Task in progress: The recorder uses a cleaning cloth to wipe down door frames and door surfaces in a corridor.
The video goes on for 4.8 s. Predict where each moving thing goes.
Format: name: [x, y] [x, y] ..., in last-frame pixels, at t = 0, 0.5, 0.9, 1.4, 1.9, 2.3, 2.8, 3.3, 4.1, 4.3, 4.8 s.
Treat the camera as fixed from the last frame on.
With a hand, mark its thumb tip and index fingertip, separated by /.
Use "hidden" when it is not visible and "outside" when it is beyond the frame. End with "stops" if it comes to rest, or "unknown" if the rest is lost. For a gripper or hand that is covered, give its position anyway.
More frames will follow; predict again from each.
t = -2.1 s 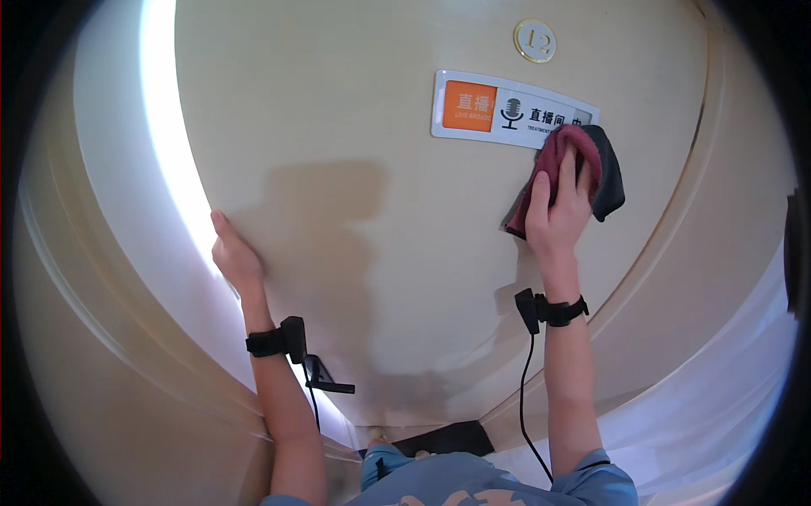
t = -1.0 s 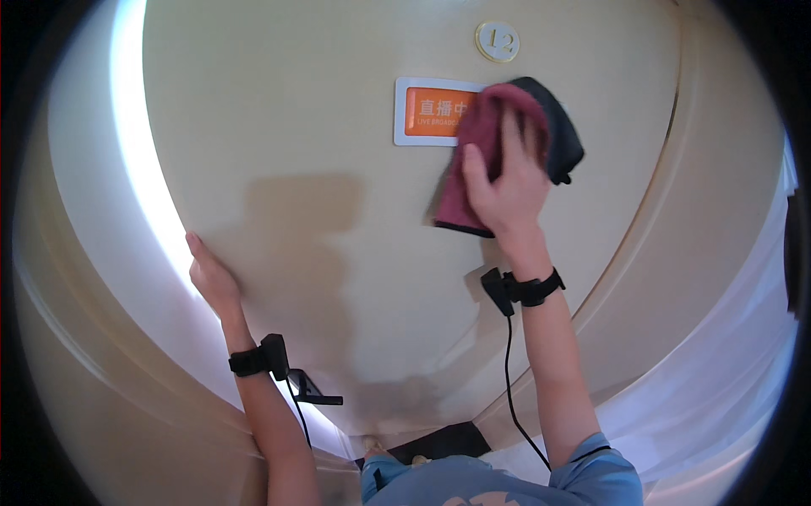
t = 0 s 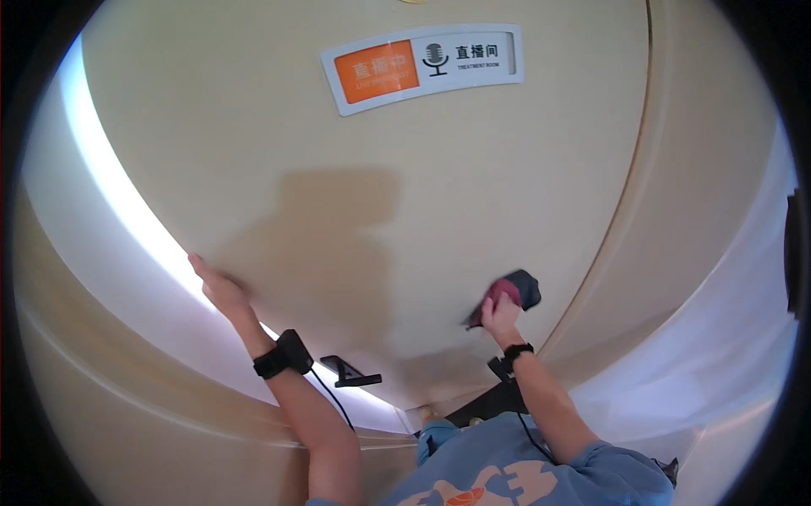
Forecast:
gray and maroon cleaning cloth: [507, 295] [529, 274] [514, 120] [313, 131] [248, 224] [260, 246] [268, 248] [273, 253] [279, 256] [278, 252] [259, 227]
left hand: [189, 256]/[212, 248] [190, 257]/[220, 247] [201, 254]/[239, 254] [196, 245]/[238, 261] [236, 237]/[255, 245] [247, 247]/[246, 240] [246, 242]/[242, 240] [237, 246]/[232, 248] [238, 251]/[233, 248] [235, 248]/[229, 244] [288, 283]/[292, 313]
right hand: [484, 297]/[494, 296] [513, 268]/[543, 257] [470, 130]/[505, 71] [288, 189]/[260, 119] [252, 269]/[240, 248] [276, 290]/[264, 275] [312, 279]/[293, 263] [312, 271]/[301, 265] [323, 283]/[315, 275] [325, 277]/[314, 269] [294, 231]/[247, 200]

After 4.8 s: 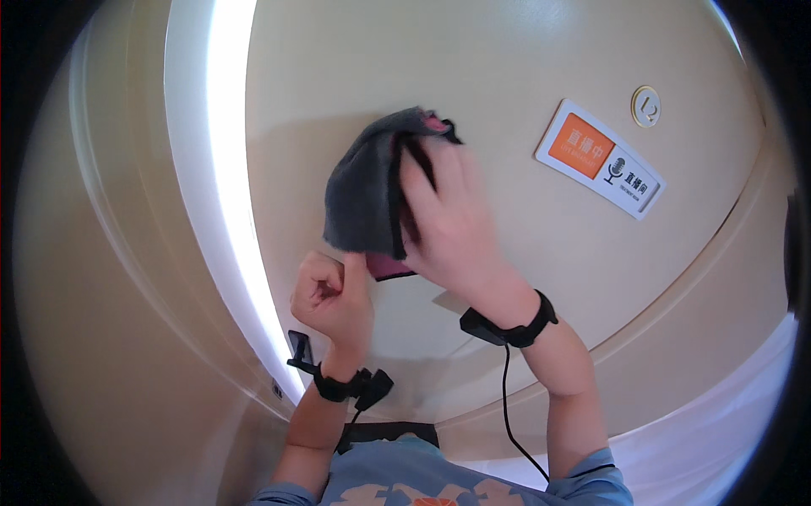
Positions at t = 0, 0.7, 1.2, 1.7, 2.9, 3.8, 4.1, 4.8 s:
gray and maroon cleaning cloth: [380, 187] [405, 143] [477, 143] [400, 13] [347, 204] [427, 221] [444, 260] [510, 244]
cream door numbered 12: [488, 221] [488, 221] [488, 221] [488, 221] [487, 212] [400, 128] stops
left hand: [353, 253]/[339, 285] [434, 179]/[416, 143] [505, 207]/[509, 164] [448, 34]/outside [378, 199]/[351, 170] [447, 241]/[446, 233] [443, 278]/[445, 270] [503, 268]/[506, 250]
right hand: [407, 211]/[397, 157] [467, 214]/[470, 168] [601, 192]/[625, 142] [581, 187]/[629, 145] [606, 180]/[627, 151] [591, 210]/[602, 184] [548, 381]/[559, 363] outside/[415, 503]

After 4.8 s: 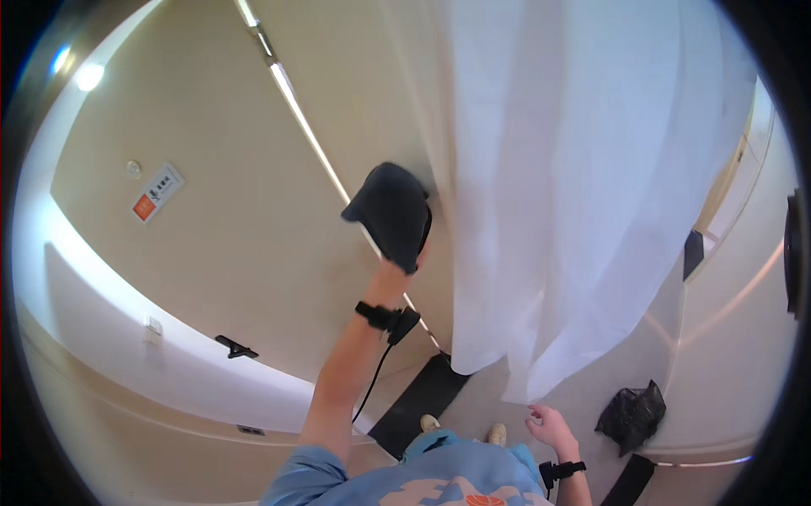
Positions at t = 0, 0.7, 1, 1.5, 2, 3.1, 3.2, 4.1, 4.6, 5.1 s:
gray and maroon cleaning cloth: [392, 213] [329, 124] [373, 192] [309, 46] [390, 151] [348, 6] [335, 16] [335, 69] [333, 65] [397, 197]
left hand: [404, 233]/[394, 218] [349, 124]/[347, 119] [390, 201]/[390, 197] [327, 54]/[314, 33] [392, 166]/[390, 132] [360, 17]/outside [352, 30]/[347, 8] [328, 89]/[316, 69] [340, 83]/[321, 57] [397, 213]/[389, 187]
right hand: [530, 419]/[533, 405] [445, 380]/[454, 370] [419, 375]/[428, 366] [421, 365]/[429, 356] [425, 378]/[436, 371] [385, 308]/[384, 288] [364, 236]/[355, 216] [324, 65]/[343, 27] [331, 59]/[334, 21] [388, 199]/[408, 171]

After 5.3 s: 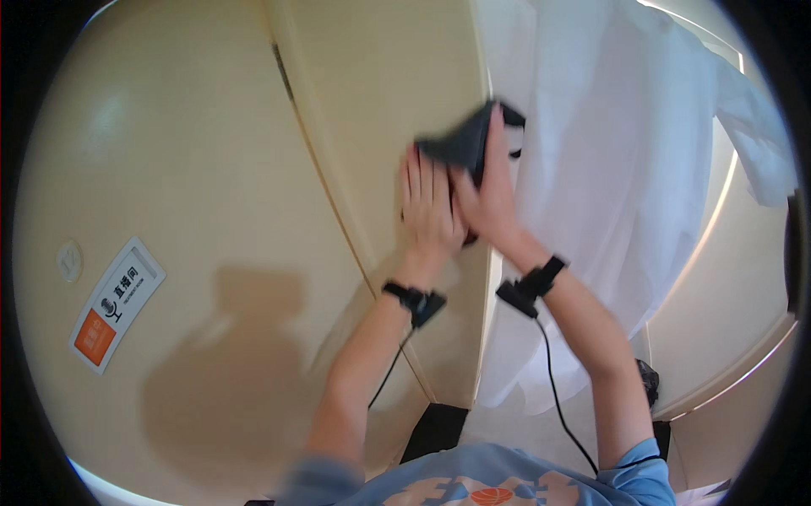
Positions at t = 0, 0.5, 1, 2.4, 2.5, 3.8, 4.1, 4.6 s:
gray and maroon cleaning cloth: [465, 149] [466, 114] [466, 254] [471, 229] [472, 243] [458, 158] [446, 204] [601, 464]
left hand: [462, 189]/[437, 150] [463, 153]/[442, 109] [457, 272]/[449, 245] [458, 248]/[449, 213] [460, 268]/[451, 237] [447, 186]/[435, 152] [443, 242]/[429, 210] [375, 428]/[374, 426]
right hand: [456, 161]/[492, 112] [464, 132]/[493, 76] [466, 263]/[489, 230] [470, 235]/[487, 191] [472, 255]/[489, 217] [458, 165]/[480, 114] [448, 205]/[472, 166] [586, 478]/[591, 477]

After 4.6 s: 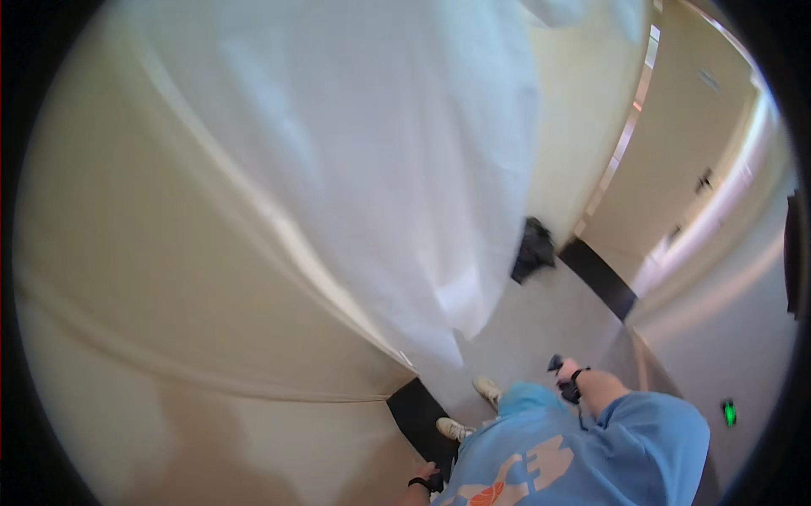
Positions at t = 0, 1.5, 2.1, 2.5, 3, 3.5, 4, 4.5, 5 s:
gray and maroon cleaning cloth: [556, 364] [581, 318] [523, 228] [433, 166] [385, 151] [436, 163] [344, 155] [280, 154] [255, 150]
left hand: [438, 456]/[434, 456] [437, 300]/[438, 302] [406, 267]/[408, 269] [401, 288]/[405, 290] [356, 213]/[359, 217] [321, 156]/[322, 156] [319, 193]/[321, 196] [319, 193]/[322, 196] [259, 173]/[253, 185]
right hand: [556, 377]/[558, 373] [580, 320]/[582, 325] [521, 231]/[524, 234] [432, 166]/[432, 168] [403, 145]/[401, 147] [434, 160]/[433, 164] [360, 145]/[362, 146] [290, 148]/[291, 150] [250, 150]/[252, 154]

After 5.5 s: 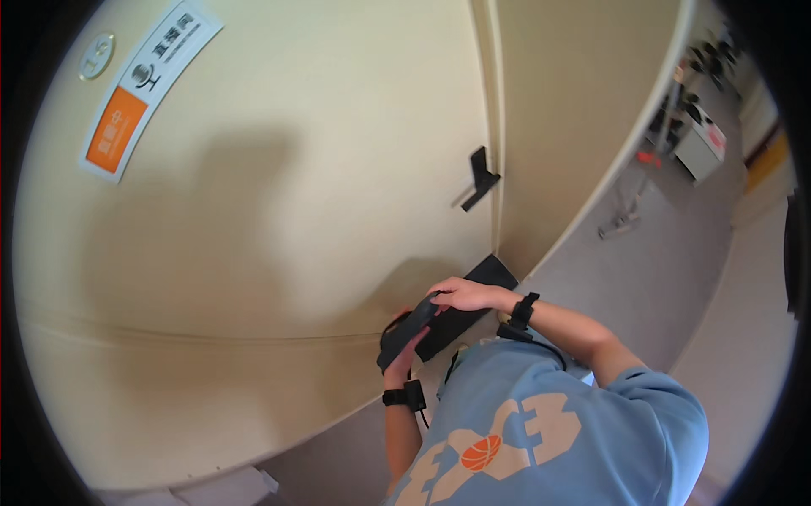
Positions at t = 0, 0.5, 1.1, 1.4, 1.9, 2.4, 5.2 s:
gray and maroon cleaning cloth: [407, 331] [379, 311] [442, 263] [441, 280] [457, 267] [429, 277] [452, 289]
left hand: [397, 326]/[410, 311] [366, 341]/[367, 333] [225, 408]/[327, 397] outside [107, 415]/[215, 442] [63, 377]/[89, 392] unknown
right hand: [432, 302]/[425, 304] [406, 277]/[396, 281] [424, 266]/[417, 267] [448, 259]/[441, 261] [456, 257]/[447, 259] [445, 259]/[440, 261] [452, 271]/[447, 272]

